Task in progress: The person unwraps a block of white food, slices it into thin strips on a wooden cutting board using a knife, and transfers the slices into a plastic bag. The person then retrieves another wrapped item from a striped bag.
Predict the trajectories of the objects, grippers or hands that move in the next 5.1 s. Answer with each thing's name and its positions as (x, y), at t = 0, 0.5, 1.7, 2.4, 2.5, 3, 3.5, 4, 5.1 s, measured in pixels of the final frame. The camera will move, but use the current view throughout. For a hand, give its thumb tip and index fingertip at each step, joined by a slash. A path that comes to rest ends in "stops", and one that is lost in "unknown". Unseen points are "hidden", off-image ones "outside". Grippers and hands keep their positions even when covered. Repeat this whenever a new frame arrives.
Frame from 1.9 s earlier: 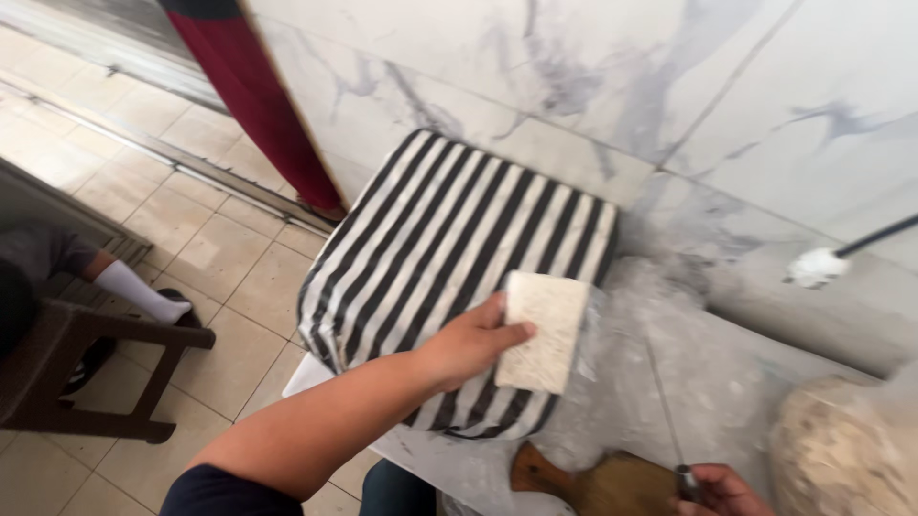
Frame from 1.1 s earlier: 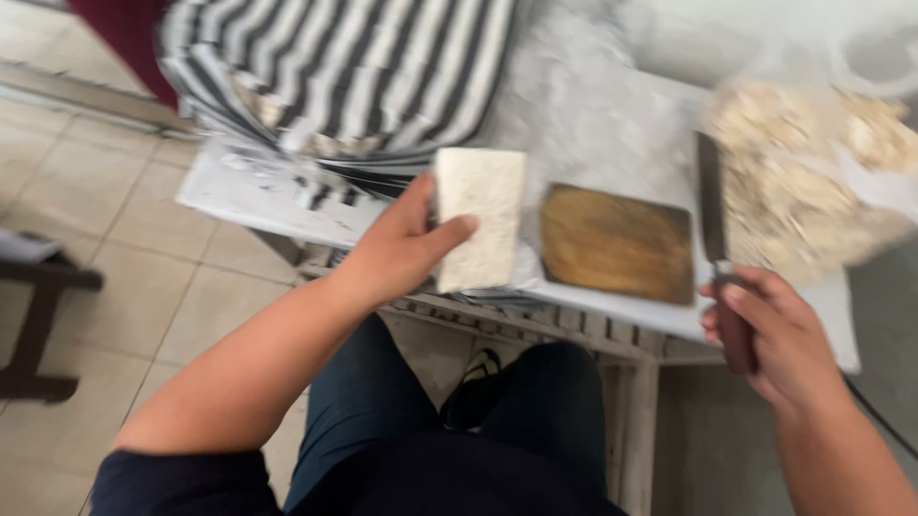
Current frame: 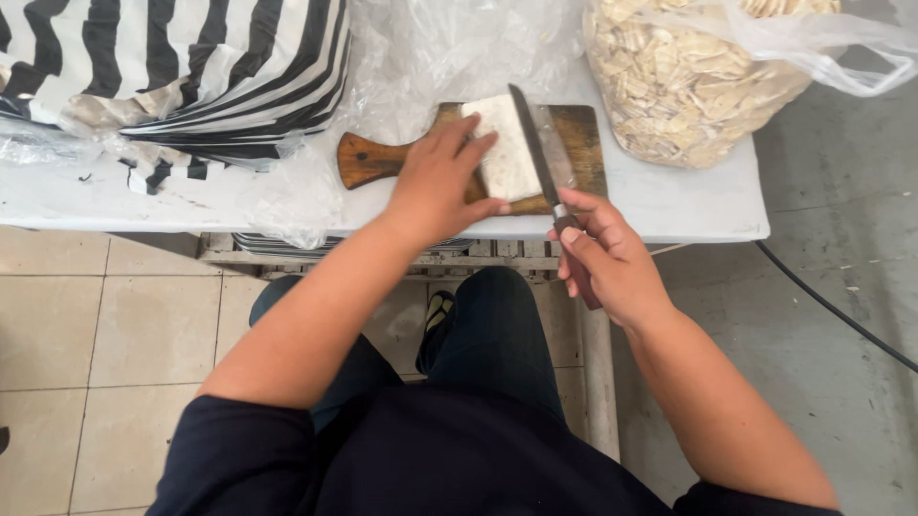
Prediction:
knife with brown wooden handle: (554, 198) (542, 192) (543, 188) (533, 166) (531, 159) (525, 132) (529, 150) (532, 162) (602, 290)
white food block half: (521, 145) (530, 128) stops
clear plastic wrapper: (554, 146) (555, 126) stops
left hand: (504, 210)/(493, 134) (511, 196)/(504, 129) (504, 179)/(502, 123) (507, 179)/(505, 125) (508, 179)/(507, 124) (511, 177)/(510, 124) (510, 179)/(507, 129) (508, 182)/(506, 131) (503, 202)/(497, 139)
right hand: (569, 234)/(562, 194) (556, 227)/(548, 186) (560, 223)/(558, 187) (549, 198)/(544, 174) (545, 190)/(540, 169) (537, 158)/(534, 140) (539, 171)/(535, 153) (541, 189)/(537, 165) (629, 318)/(615, 289)

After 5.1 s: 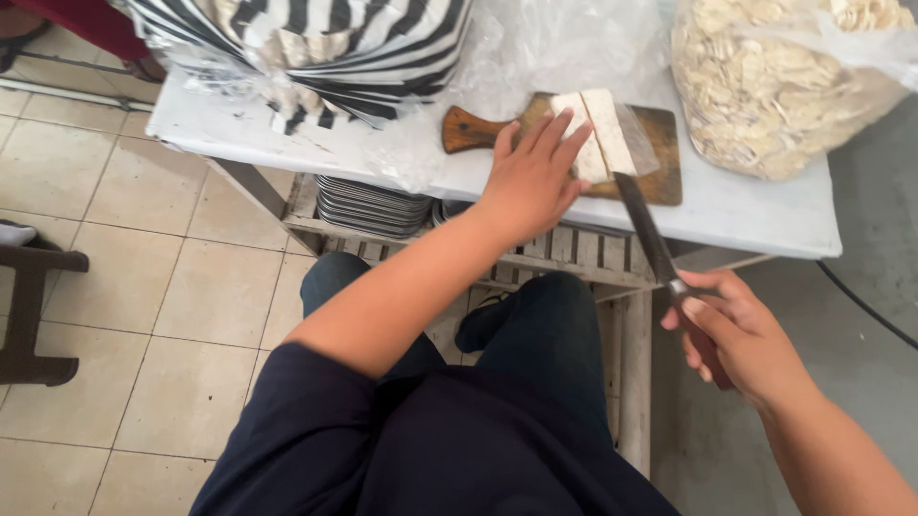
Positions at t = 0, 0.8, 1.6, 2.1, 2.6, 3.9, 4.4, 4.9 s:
knife with brown wooden handle: (668, 275) (641, 188) (651, 185) (645, 173) (683, 139) (734, 70) stops
white food block half: (579, 138) (579, 138) (579, 138) (579, 138) (576, 132) (590, 101) (549, 84) (539, 100)
white food block half: (608, 133) (608, 133) (608, 133) (608, 133) (604, 126) (610, 105) (575, 94) (565, 114)
clear plastic wrapper: (637, 140) hidden hidden hidden (631, 127) hidden (564, 132) (579, 125)
crumpled clear plastic sheet: (406, 151) (471, 98) (510, 81) (503, 67) hidden hidden hidden hidden
left hand: (582, 183)/(586, 124) (452, 112)/(464, 96) (483, 85)/(483, 76) (471, 104)/(467, 94) (582, 173)/(571, 107) (610, 165)/(602, 39) (560, 73)/(566, 73) (565, 72)/(568, 72)
right hand: (693, 303)/(680, 277) (656, 230)/(650, 207) (662, 234)/(658, 212) (669, 216)/(666, 192) (669, 195)/(673, 169) (634, 91)/(603, 80) (555, 107)/(587, 64) (605, 54)/(593, 53)

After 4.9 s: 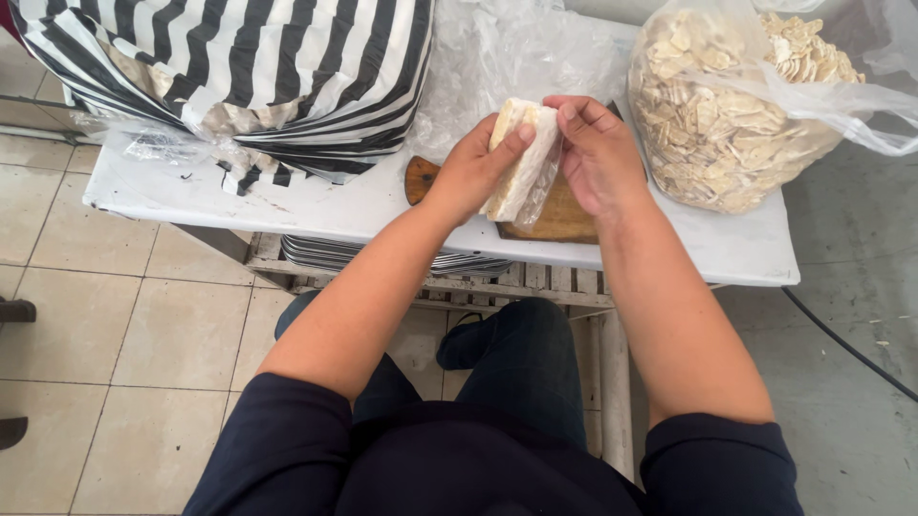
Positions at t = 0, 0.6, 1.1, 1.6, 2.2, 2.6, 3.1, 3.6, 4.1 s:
white food block half: (505, 151) (497, 147) (498, 144) (495, 129) (554, 166) (547, 171) (534, 182) stops
white food block half: (532, 161) (534, 153) (544, 149) (574, 144) (686, 148) (619, 142) (481, 103) (468, 117) (479, 126)
clear plastic wrapper: (545, 175) (553, 165) (559, 166) (584, 171) (684, 178) (615, 179) (516, 128) (508, 120) (520, 131)
left hand: (527, 129)/(532, 124) (504, 117)/(523, 126) (500, 112)/(518, 124) (489, 96)/(494, 91) (570, 153)/(550, 114) (622, 175)/(610, 116) (470, 70)/(484, 70) (453, 73)/(470, 84) (491, 87)/(505, 95)
right hand: (566, 110)/(554, 108) (584, 95)/(582, 101) (600, 92)/(585, 90) (642, 95)/(619, 89) (777, 120)/(755, 94) (670, 110)/(663, 111) (538, 137)/(538, 128) (534, 118)/(533, 127) (536, 102)/(535, 112)

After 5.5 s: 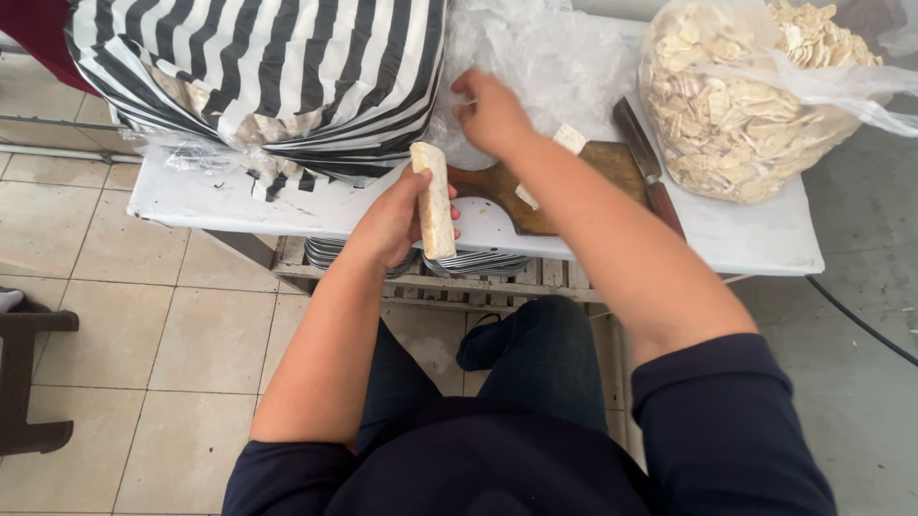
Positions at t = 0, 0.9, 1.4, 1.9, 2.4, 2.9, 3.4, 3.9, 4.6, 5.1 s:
knife with brown wooden handle: (650, 173) (650, 173) (650, 173) (650, 173) (673, 175) (682, 204) (685, 213) (679, 215) (709, 199) (722, 192)
white food block half: (554, 158) (569, 172) (586, 193) (589, 190) (595, 193) (598, 190) (599, 194) (594, 195) (622, 189) (635, 186)
white food block half: (433, 201) (514, 151) (556, 155) (560, 162) (577, 166) (576, 166) (576, 167) (575, 167) (607, 158) (569, 157)
left hand: (427, 173)/(445, 165) (526, 175)/(501, 123) (565, 169)/(543, 138) (552, 221)/(551, 159) (551, 214)/(574, 151) (551, 227)/(568, 156) (531, 227)/(545, 151) (538, 223)/(542, 166) (599, 211)/(615, 167) (608, 209)/(616, 167)
right hand: (465, 110)/(455, 91) (525, 215)/(570, 125) (547, 245)/(604, 159) (579, 227)/(614, 158) (635, 234)/(658, 180) (659, 261)/(658, 220) (657, 269)/(655, 225) (648, 267)/(644, 224) (651, 259)/(653, 226) (658, 259)/(659, 226)

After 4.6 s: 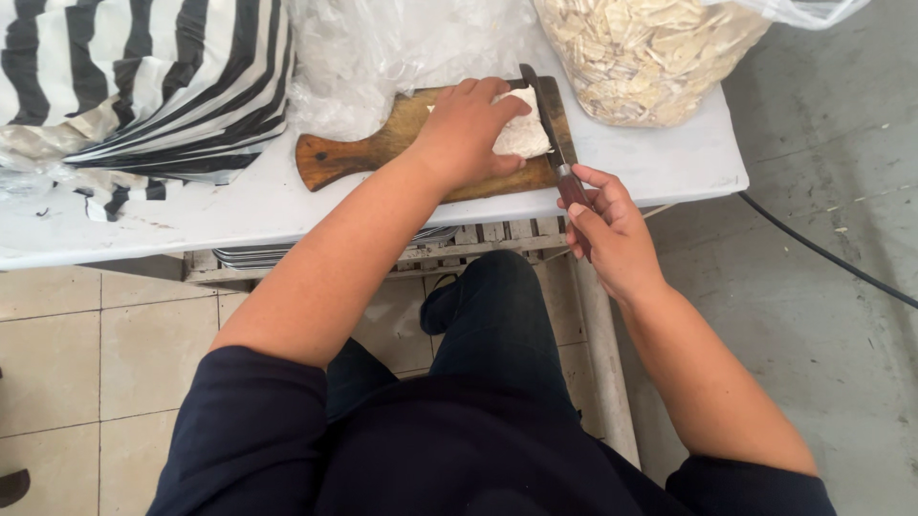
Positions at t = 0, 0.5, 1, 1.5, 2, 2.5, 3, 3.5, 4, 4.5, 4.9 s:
knife with brown wooden handle: (559, 161) (568, 156) (570, 155) (566, 157) (562, 155) (574, 152) (570, 152) (568, 135) (580, 146) (568, 142) (580, 137)
white food block half: (508, 102) (460, 109) stops
left hand: (515, 164)/(524, 110) (523, 161)/(525, 110) (529, 158)/(531, 112) (534, 152)/(534, 115) stops
right hand: (574, 209)/(575, 171) (582, 208)/(581, 170) (581, 209)/(581, 169) (571, 218)/(575, 172) (568, 215)/(571, 171) (586, 209)/(583, 172) (578, 212)/(576, 177) (571, 195)/(568, 161) (585, 203)/(582, 168) (572, 198)/(569, 165) (587, 191)/(582, 159)

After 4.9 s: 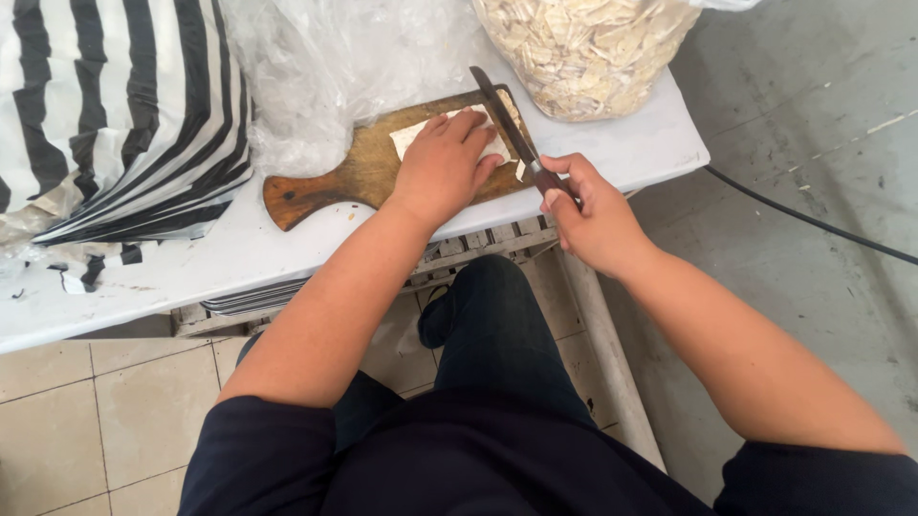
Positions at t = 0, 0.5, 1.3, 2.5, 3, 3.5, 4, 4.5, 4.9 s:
knife with brown wooden handle: (528, 158) (516, 165) (516, 169) (521, 161) (509, 166) (521, 176) (515, 159) (510, 171) (520, 174)
right hand: (551, 199)/(542, 169) (534, 201)/(526, 171) (535, 207)/(526, 176) (542, 196)/(534, 165) (525, 197)/(516, 168) (546, 213)/(535, 180) (535, 194)/(527, 163) (530, 209)/(522, 179) (545, 213)/(534, 180)

